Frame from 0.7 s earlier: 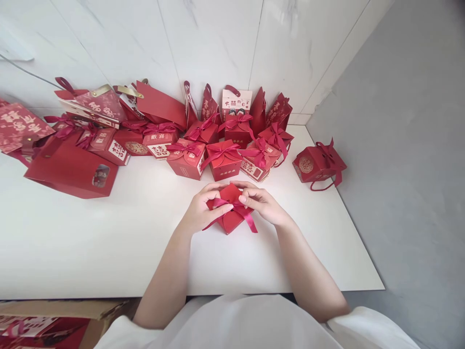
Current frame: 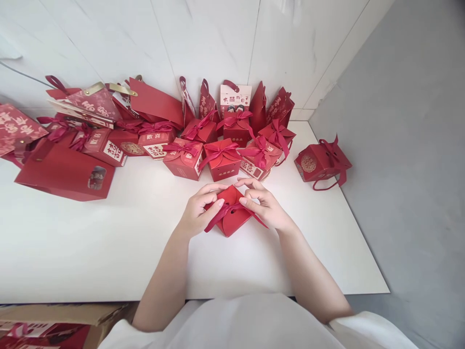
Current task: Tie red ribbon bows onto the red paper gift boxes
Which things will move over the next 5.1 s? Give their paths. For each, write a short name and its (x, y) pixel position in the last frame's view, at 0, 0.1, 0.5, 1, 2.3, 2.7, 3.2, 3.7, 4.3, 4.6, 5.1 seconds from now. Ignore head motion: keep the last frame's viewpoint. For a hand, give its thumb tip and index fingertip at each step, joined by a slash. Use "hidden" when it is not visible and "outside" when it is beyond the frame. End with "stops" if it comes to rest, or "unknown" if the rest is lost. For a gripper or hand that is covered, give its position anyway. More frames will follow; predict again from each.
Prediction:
red paper gift box with ribbon bow: (230, 210) (230, 210) (231, 211) (230, 210) (221, 206) stops
left hand: (222, 201)/(219, 214) (222, 201)/(218, 215) (222, 202)/(213, 216) (219, 194)/(214, 208) (212, 190)/(207, 186) (222, 199)/(213, 187) (225, 199)/(216, 188) (223, 198)/(216, 187) (221, 195)/(213, 183) (219, 197)/(219, 196) (219, 198)/(220, 198)
right hand: (242, 199)/(252, 211) (242, 199)/(252, 211) (243, 199)/(252, 212) (248, 193)/(248, 212) (244, 195)/(251, 212) (240, 228)/(248, 237) (239, 234)/(245, 243) (237, 224)/(239, 233) (246, 199)/(241, 214) (243, 200)/(242, 217) (240, 230)/(239, 233)

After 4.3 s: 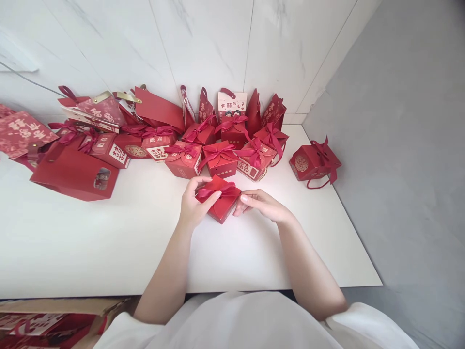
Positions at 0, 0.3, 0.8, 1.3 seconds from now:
left hand: (219, 192)/(212, 181) (217, 194)/(217, 193) stops
right hand: (241, 194)/(238, 209) (239, 195)/(239, 212) (236, 222)/(236, 227) (231, 218)/(229, 221)

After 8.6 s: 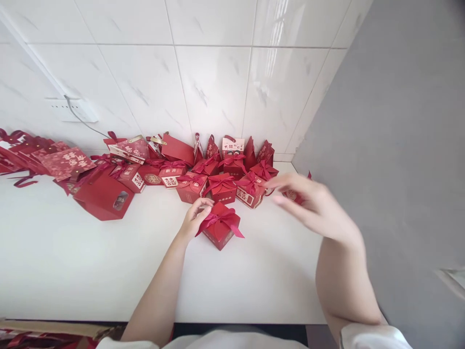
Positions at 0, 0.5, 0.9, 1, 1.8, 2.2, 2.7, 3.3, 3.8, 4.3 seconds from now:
red paper gift box with ribbon bow: (220, 225) (222, 223) (226, 220) (227, 220) (234, 216) stops
left hand: (209, 207)/(211, 208) (214, 216)/(210, 204) (213, 211)/(204, 219) (212, 211)/(205, 222) (213, 209)/(217, 221) (217, 209)/(218, 206) (215, 214)/(215, 214) (221, 220)/(210, 236) (210, 212)/(205, 220) (215, 228)/(210, 234)
right hand: (270, 202)/(261, 189) (242, 229)/(239, 224) (236, 230)/(224, 194) (237, 231)/(225, 195) (244, 231)/(235, 196) stops

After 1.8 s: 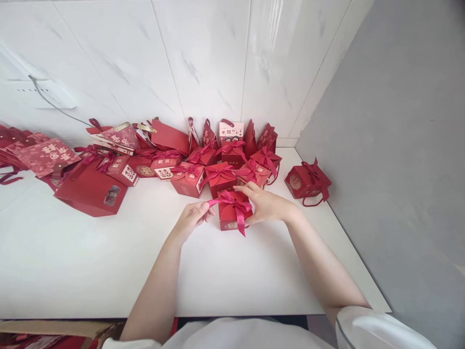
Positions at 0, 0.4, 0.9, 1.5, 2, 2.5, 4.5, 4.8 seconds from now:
red paper gift box with ribbon bow: (233, 209) (233, 209) (233, 210) (233, 209) (233, 209) (233, 210) (235, 199) (234, 200)
left hand: (210, 203)/(216, 215) (214, 203)/(216, 199) (213, 209)/(213, 209) (219, 215)/(208, 232) (206, 207)/(202, 216) (214, 223)/(209, 229) (218, 200)/(225, 192) (217, 199)/(226, 192)
right hand: (244, 226)/(234, 187) (243, 226)/(232, 189) (243, 227)/(232, 190) (242, 227)/(232, 190) (242, 227)/(231, 189) (244, 226)/(231, 190) (250, 202)/(244, 188) (249, 202)/(245, 189)

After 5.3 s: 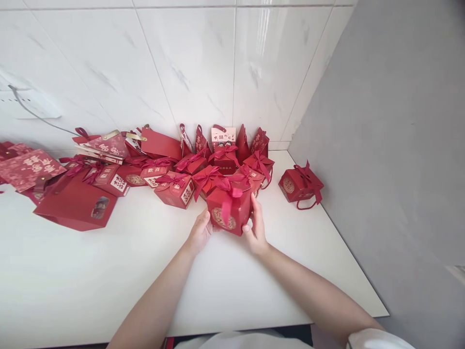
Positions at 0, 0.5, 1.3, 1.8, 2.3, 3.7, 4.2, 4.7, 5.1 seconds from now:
red paper gift box with ribbon bow: (229, 207) (221, 209) (228, 211) (223, 212) (218, 201) (224, 200) (215, 202) (207, 208) (207, 208)
left hand: (209, 212)/(219, 204) (210, 209)/(215, 202) (208, 211)/(213, 209) (207, 210)/(211, 206) (200, 209)/(208, 200) (209, 209)/(208, 199) (197, 206)/(209, 200) stops
right hand: (243, 226)/(252, 196) (229, 230)/(241, 202) (230, 227)/(239, 200) (230, 228)/(240, 200) (230, 227)/(240, 202) (227, 229)/(240, 198) (225, 235)/(228, 209) (221, 245)/(219, 225) (223, 244)/(218, 226)

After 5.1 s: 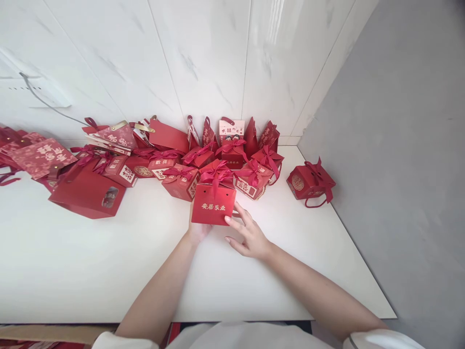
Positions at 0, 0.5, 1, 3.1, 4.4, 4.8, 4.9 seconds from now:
red paper gift box with ribbon bow: (214, 202) (220, 204) (234, 199) (226, 210) (211, 209) (215, 221) (208, 227)
left hand: (202, 195)/(218, 195) (194, 202)/(211, 194) (219, 216)/(219, 189) (198, 213)/(217, 203) unknown
right hand: (229, 237)/(225, 219) (227, 233)/(245, 197) (251, 212)/(240, 196) (235, 227)/(254, 204) (235, 233)/(239, 197) (225, 242)/(226, 206) (225, 237)/(220, 216)

